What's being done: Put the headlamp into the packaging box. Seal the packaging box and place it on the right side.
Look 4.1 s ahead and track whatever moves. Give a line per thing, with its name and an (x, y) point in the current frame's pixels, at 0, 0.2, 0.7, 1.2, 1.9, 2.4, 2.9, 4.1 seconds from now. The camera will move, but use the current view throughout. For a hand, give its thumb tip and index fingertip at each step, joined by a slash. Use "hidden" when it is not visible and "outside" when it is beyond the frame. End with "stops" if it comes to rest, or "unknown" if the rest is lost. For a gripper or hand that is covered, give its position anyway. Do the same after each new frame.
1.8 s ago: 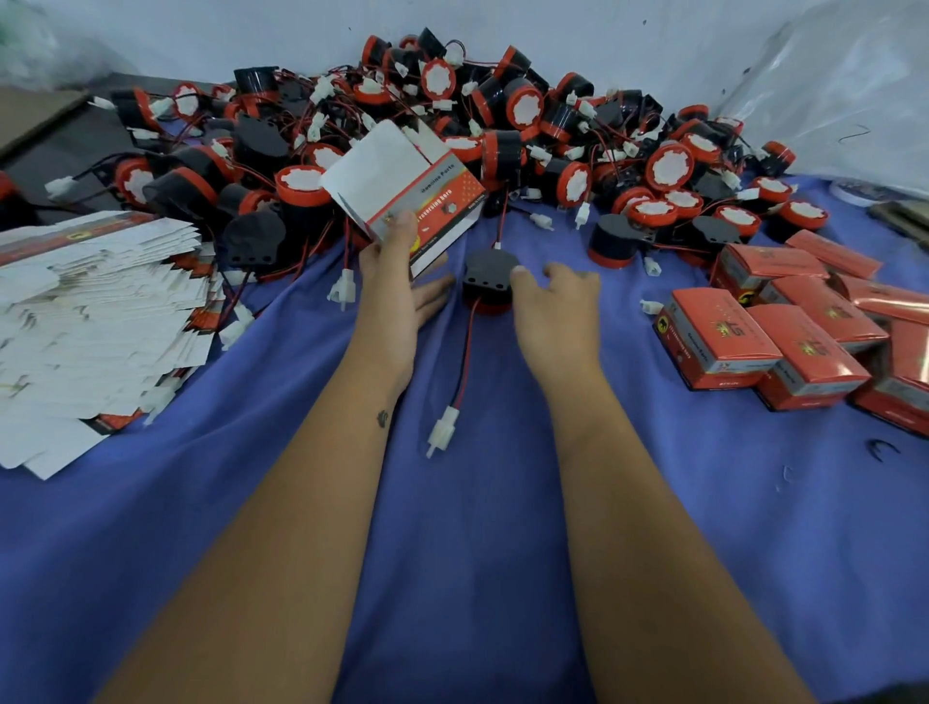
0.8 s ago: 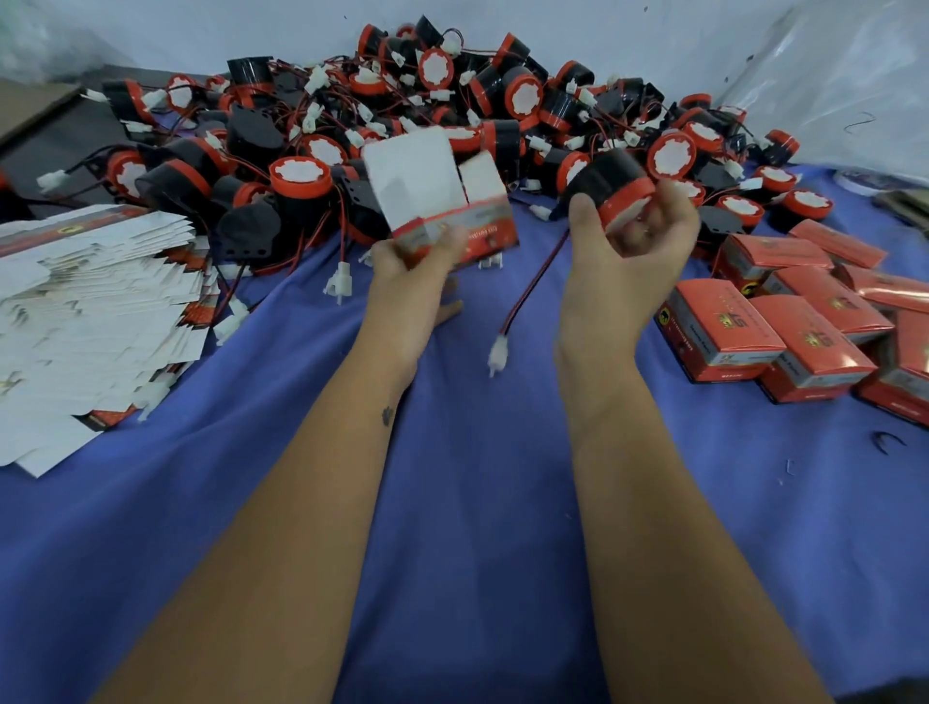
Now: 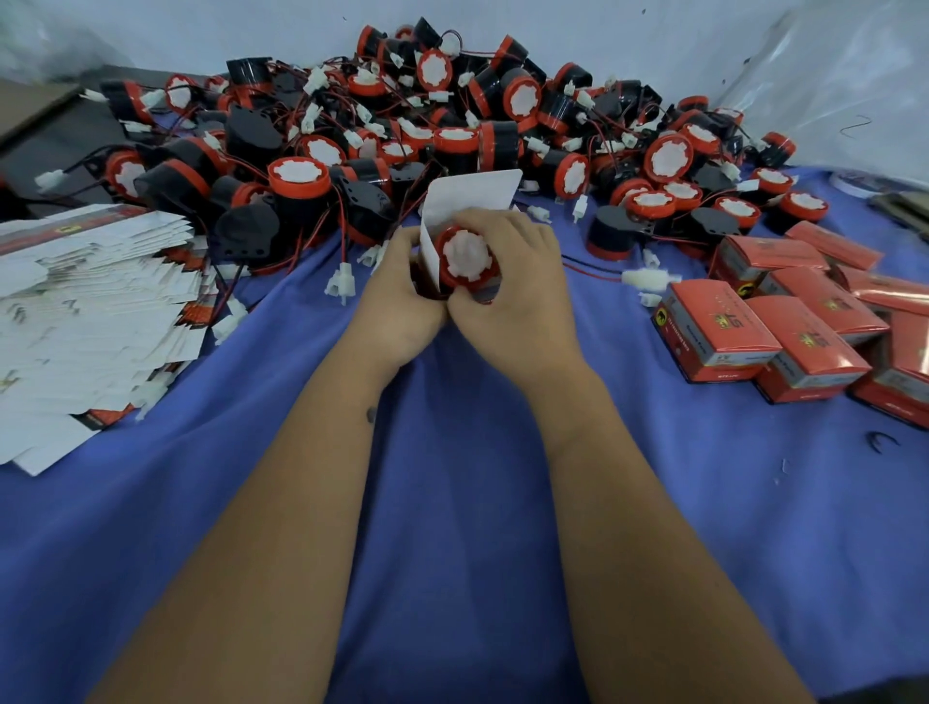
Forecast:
red packaging box: (464, 254) (465, 255) (465, 266) (464, 281) (471, 290) (470, 293) (468, 296) (469, 287)
black and red wired headlamp: (467, 255) (456, 266) (450, 263) (438, 266) (448, 275) (450, 276) hidden hidden
left hand: (454, 302)/(443, 236) (465, 294)/(440, 237) (464, 287)/(434, 231) (466, 254)/(441, 210) (459, 267)/(447, 220) (440, 253)/(466, 233) (437, 276)/(450, 244) (433, 281)/(464, 248)
right hand: (468, 291)/(456, 225) (470, 287)/(454, 255) (543, 269)/(551, 257) (530, 199)/(468, 239) (493, 260)/(496, 229) (504, 251)/(480, 223) (493, 267)/(493, 229) (468, 298)/(466, 254)

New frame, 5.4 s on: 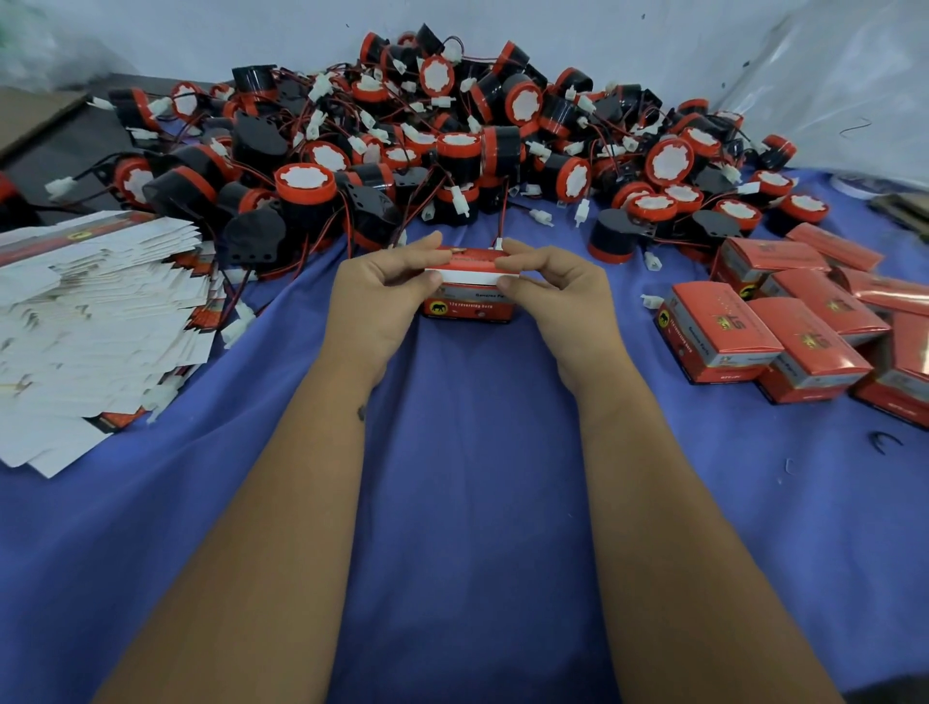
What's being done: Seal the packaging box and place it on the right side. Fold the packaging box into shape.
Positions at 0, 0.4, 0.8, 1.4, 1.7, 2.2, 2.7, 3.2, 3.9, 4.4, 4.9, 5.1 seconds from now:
red packaging box: (470, 284) (473, 283) (493, 275) (623, 272) (686, 271) stops
stack of flat box blanks: (94, 287) (94, 287) (94, 287) (94, 287) (94, 287) (103, 273) (87, 251) (70, 260) (531, 273) (542, 273) (486, 272) (476, 288)
red packaging box: (67, 238) (67, 238) (67, 238) (67, 238) (67, 238) (64, 233) (80, 224) (69, 225) (522, 239) (534, 248) (494, 249) (484, 249)
left hand: (434, 280)/(446, 239) (420, 290)/(456, 264) (460, 291)/(448, 218) (459, 314)/(480, 287) (292, 238)/(339, 219) (33, 240)/outside (54, 232)/outside (33, 248)/(4, 231) (480, 272)/(491, 261) (405, 255)/(426, 243) (430, 263)/(433, 226) (431, 261)/(432, 234)
right hand: (502, 286)/(497, 273) (530, 309)/(491, 287) (469, 294)/(508, 264) (635, 310)/(668, 269) (346, 293)/(346, 267) (178, 278)/(175, 278) (155, 216)/(215, 250) (187, 259)/(191, 278) (582, 244)/(563, 248) (580, 254)/(583, 244) (600, 260)/(623, 237) (484, 281)/(499, 252)

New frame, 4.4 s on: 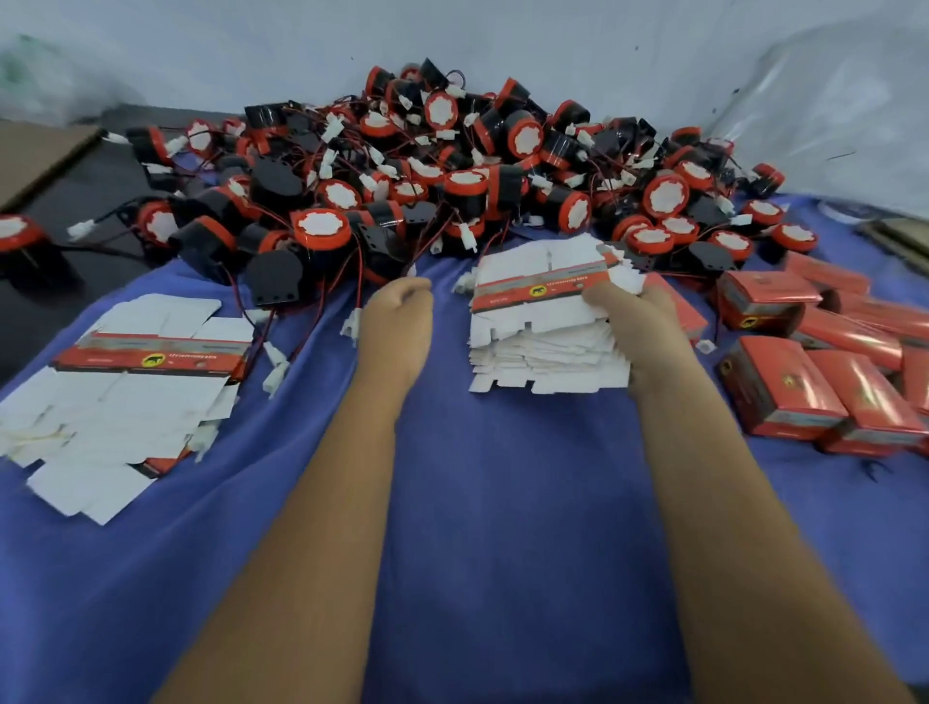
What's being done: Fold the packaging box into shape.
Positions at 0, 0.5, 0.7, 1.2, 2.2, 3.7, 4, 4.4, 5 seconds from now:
stack of flat box blanks: (552, 319) (503, 327) (494, 344) stops
red packaging box: (540, 286) (502, 287) (492, 286) (485, 284) (443, 297) (467, 308) (465, 312) (464, 310) (428, 271)
left hand: (418, 295)/(438, 283) (443, 304)/(447, 270) (444, 302)/(444, 275) (431, 301)/(436, 265) (409, 285)/(420, 248) (436, 289)/(447, 253) (437, 290)/(443, 262) (446, 307)/(452, 277) (382, 235)/(402, 242)
right hand: (585, 295)/(588, 285) (603, 298)/(624, 275) (495, 321)/(507, 291) (543, 287)/(535, 291) (460, 333)/(474, 263) (525, 247)/(480, 235) (478, 302)/(474, 259) (484, 312)/(480, 270) (493, 265)/(458, 273)

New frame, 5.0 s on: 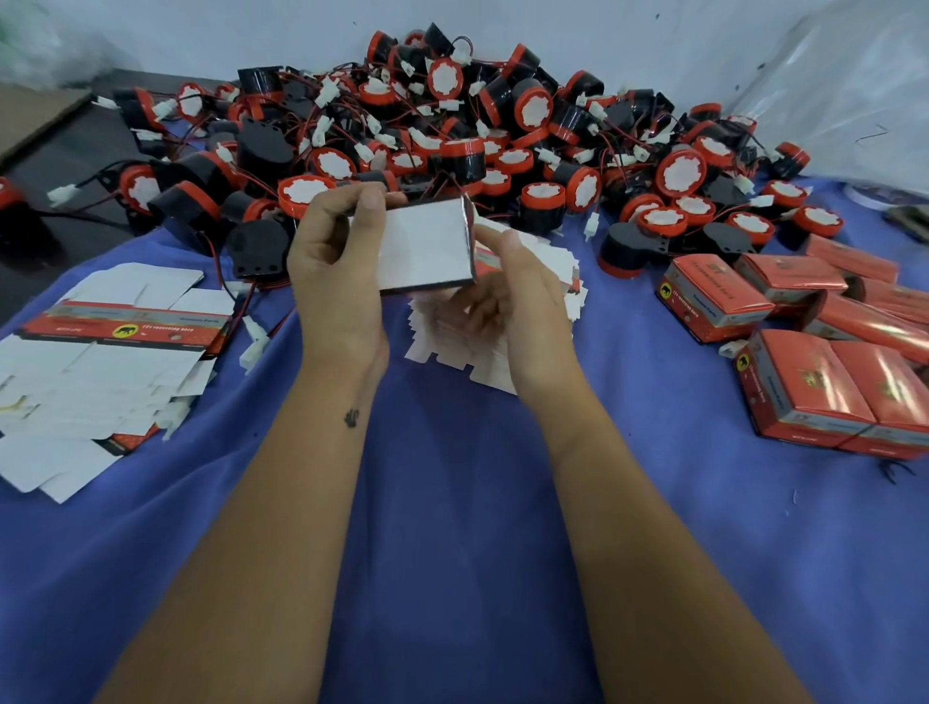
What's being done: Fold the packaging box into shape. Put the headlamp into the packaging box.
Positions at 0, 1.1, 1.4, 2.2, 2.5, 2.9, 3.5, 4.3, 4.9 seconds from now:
stack of flat box blanks: (493, 312) (520, 306) (597, 310) (663, 317) stops
red packaging box: (421, 244) (370, 213) (378, 223) (410, 222) (404, 221) (401, 226) (457, 265) (451, 264) (466, 303)
black and red wired headlamp: (541, 206) (541, 206) (541, 206) (541, 206) (521, 209) (455, 283) (583, 233) (445, 291) (444, 306)
red packaging box: (501, 261) (525, 278) (602, 297) (575, 292) stops
left hand: (367, 199)/(390, 206) (372, 227)/(378, 217) (389, 232)/(383, 230) (437, 241)/(383, 234) (430, 239)/(383, 233) (425, 244)/(380, 241) (487, 299)/(430, 255) (457, 297)/(440, 247) (444, 296)/(446, 248)
right hand: (489, 235)/(451, 243) (408, 308)/(429, 287) (491, 326)/(501, 298) (534, 231)/(551, 174) (516, 231)/(538, 174) (445, 317)/(447, 255) (531, 242)/(607, 213) (462, 280)/(456, 282) (544, 242)/(548, 234)

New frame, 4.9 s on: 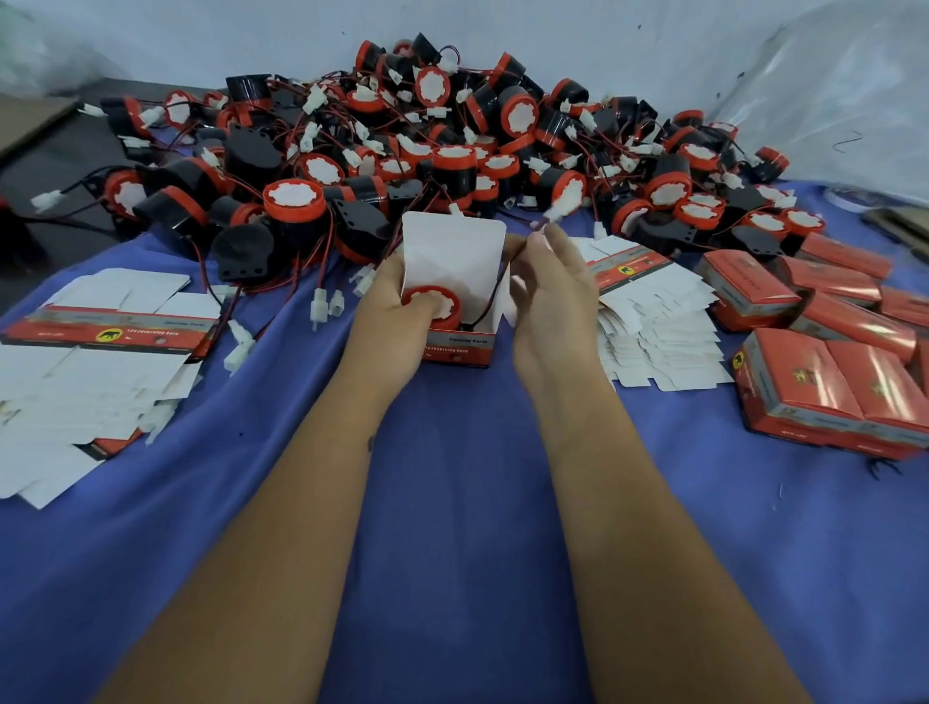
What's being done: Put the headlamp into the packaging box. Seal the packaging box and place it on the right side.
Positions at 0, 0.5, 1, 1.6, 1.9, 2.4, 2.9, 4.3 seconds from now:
left hand: (432, 298)/(433, 250) (454, 282)/(435, 283) (422, 284)/(432, 247) (415, 285)/(415, 245) (442, 251)/(435, 256) (453, 285)/(430, 244) (394, 258)/(423, 278) (431, 280)/(446, 263)
right hand: (530, 243)/(534, 236) (454, 284)/(423, 278) (446, 282)/(449, 260) (464, 294)/(463, 299) (471, 302)/(468, 310) (497, 263)/(501, 258) (460, 286)/(468, 275) (462, 293)/(458, 268)

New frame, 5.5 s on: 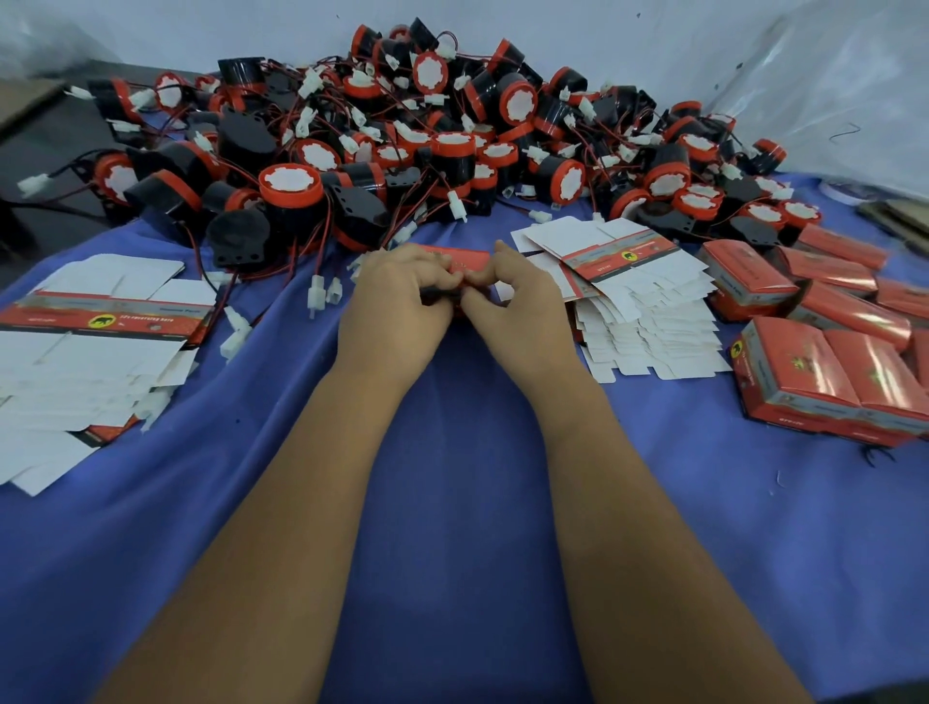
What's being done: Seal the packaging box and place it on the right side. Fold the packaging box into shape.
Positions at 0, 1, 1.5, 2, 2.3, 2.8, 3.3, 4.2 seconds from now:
red packaging box: (456, 276) (800, 249) (786, 255) stops
red packaging box: (563, 279) (563, 279) (563, 279) (563, 279) (563, 279) (563, 279) (563, 279) (520, 241)
black and red wired headlamp: (359, 216) (359, 216) (359, 216) (359, 216) (359, 216) (379, 239) (358, 231) (358, 231)
left hand: (441, 295)/(457, 279) (661, 312)/(708, 296) (448, 270)/(477, 239) (370, 285)/(389, 280) (376, 273)/(405, 266) (437, 308)/(450, 325) (404, 276)/(375, 218) (448, 262)/(471, 252)
right hand: (467, 295)/(469, 298) (777, 287)/(847, 263) (553, 282)/(538, 209) (401, 292)/(382, 256) (420, 280)/(404, 242) (466, 267)/(452, 247) (581, 253)/(590, 203) (551, 243)/(546, 208)

